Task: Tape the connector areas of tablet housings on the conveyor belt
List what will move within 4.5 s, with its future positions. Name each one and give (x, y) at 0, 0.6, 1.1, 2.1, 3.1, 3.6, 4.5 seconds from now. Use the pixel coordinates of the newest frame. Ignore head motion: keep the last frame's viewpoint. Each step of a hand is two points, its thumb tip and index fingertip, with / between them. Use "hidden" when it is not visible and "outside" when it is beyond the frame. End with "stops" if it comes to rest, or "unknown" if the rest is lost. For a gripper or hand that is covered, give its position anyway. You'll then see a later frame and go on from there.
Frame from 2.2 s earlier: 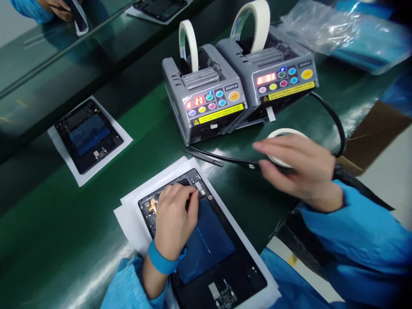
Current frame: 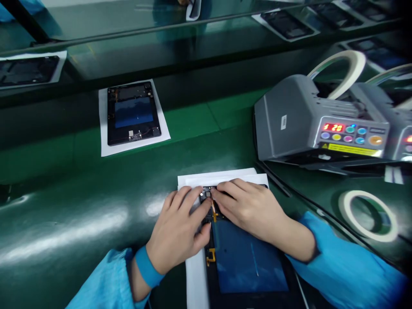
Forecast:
black tablet housing on white foam sheets: (248, 256) (251, 267) (158, 293) (33, 266) stops
black tablet housing on white foam sheet: (133, 113) (133, 113) (133, 113) (153, 196) hidden hidden (216, 243)
small strip of white tape: (213, 192) (222, 213) hidden hidden hidden hidden hidden
small piece of white tape: (324, 157) (324, 157) (324, 157) (324, 157) (324, 157) (315, 154) (229, 198)
left hand: (204, 222)/(212, 203) (177, 293)/(176, 245) outside/(117, 266) outside unknown
right hand: (220, 199)/(214, 194) (286, 247)/(283, 221) (235, 250)/(224, 226) (199, 227)/(191, 235) (320, 174)/(323, 155) (317, 170)/(316, 163) (242, 198)/(233, 192)

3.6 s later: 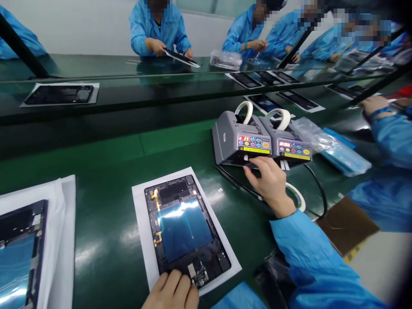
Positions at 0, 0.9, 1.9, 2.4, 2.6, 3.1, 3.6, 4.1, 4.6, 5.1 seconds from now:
small piece of white tape: (246, 158) (196, 189) (198, 192) (197, 194) (196, 195) hidden hidden hidden hidden hidden
right hand: (247, 167)/(246, 163) (204, 190)/(198, 187) (201, 195)/(196, 189) (202, 197)/(195, 190) (201, 197)/(196, 191) (198, 187)/(197, 185) (198, 187)/(196, 186) stops

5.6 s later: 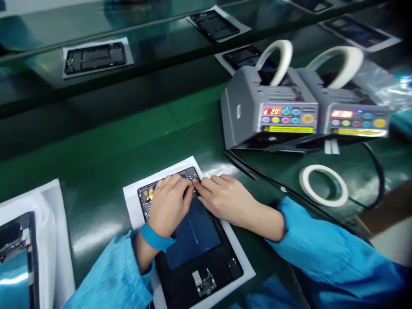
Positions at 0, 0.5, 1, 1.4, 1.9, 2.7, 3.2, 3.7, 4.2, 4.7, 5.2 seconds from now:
small strip of white tape: (328, 147) (328, 147) (328, 147) (328, 147) (330, 140) (149, 198) (147, 196) (147, 197) (145, 201) stops
left hand: (191, 187)/(191, 189) (195, 196)/(201, 184) (198, 181)/(199, 183) (198, 178)/(197, 183) (166, 231)/(165, 222) (156, 228)/(151, 202) (157, 227)/(152, 203) (157, 226)/(151, 203) (159, 230)/(151, 208) (158, 234)/(150, 213) (134, 256)/(132, 234)
right hand: (200, 195)/(195, 182) (280, 200)/(276, 190) (274, 194)/(271, 190) (283, 193)/(280, 189) (341, 147)/(344, 138) (152, 197)/(148, 194) (150, 195)/(146, 192) (150, 196)/(148, 194) (150, 201)/(149, 199) (147, 214)/(152, 206) (181, 228)/(170, 215)

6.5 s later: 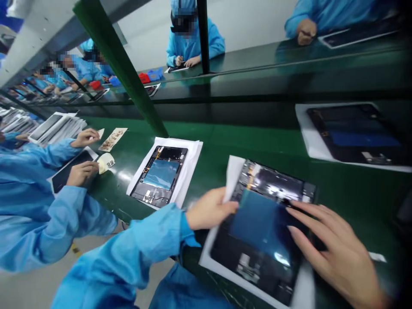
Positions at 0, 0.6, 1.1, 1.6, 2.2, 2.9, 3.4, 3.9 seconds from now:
black tablet housing on white foam sheet: (261, 225) (163, 170) stops
black tablet housing on white foam sheet: (357, 133) (357, 133) (332, 125) (273, 154) (264, 211) (270, 216) (281, 223) hidden
left hand: (234, 202)/(232, 205) (206, 217)/(209, 212) (234, 255)/(223, 250) (234, 254)/(221, 250) (241, 260)/(239, 248) (253, 264)/(266, 268) (261, 267)/(273, 276) unknown
right hand: (294, 227)/(286, 210) (311, 179)/(315, 170) (338, 159)/(341, 161) (277, 183)/(276, 190) (310, 290)/(314, 271) (339, 304)/(324, 303) unknown

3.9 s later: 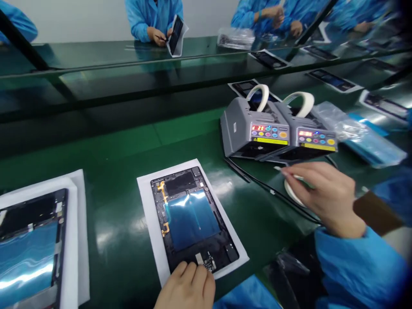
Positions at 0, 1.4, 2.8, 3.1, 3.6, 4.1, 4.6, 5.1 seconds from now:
black tablet housing on white foam sheet: hidden (181, 218) (190, 225) (193, 224) (189, 219) (189, 219) (189, 221) (192, 223)
small strip of white tape: (279, 169) (156, 183) (161, 183) stops
small piece of white tape: hidden hidden hidden (255, 145) (255, 145) (255, 145) (256, 148) (214, 173)
right hand: (283, 167)/(284, 167) (161, 182)/(158, 179) (205, 209)/(195, 204) (265, 164)/(265, 152) (254, 163)/(253, 154) (254, 161)/(252, 154) (258, 151)/(256, 150) (224, 177)/(219, 176)

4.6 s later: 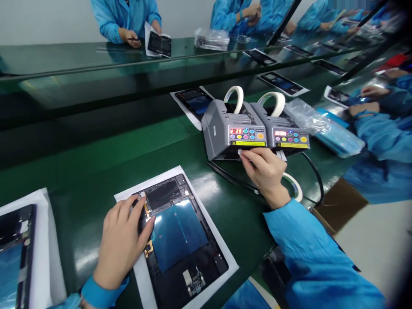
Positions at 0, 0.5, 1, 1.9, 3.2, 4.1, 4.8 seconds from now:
small piece of white tape: (240, 153) (199, 184) (191, 200) (188, 207) (187, 204) (187, 193) (185, 190)
left hand: (151, 217)/(145, 198) (174, 220)/(169, 216) (185, 199)/(182, 200) (182, 196)/(182, 202) (182, 195)/(182, 199) stops
right hand: (243, 155)/(241, 154) (210, 187)/(205, 186) (195, 199)/(188, 190) (192, 204)/(186, 192) (193, 204)/(187, 193) (192, 188)/(189, 183) (190, 188)/(188, 186)

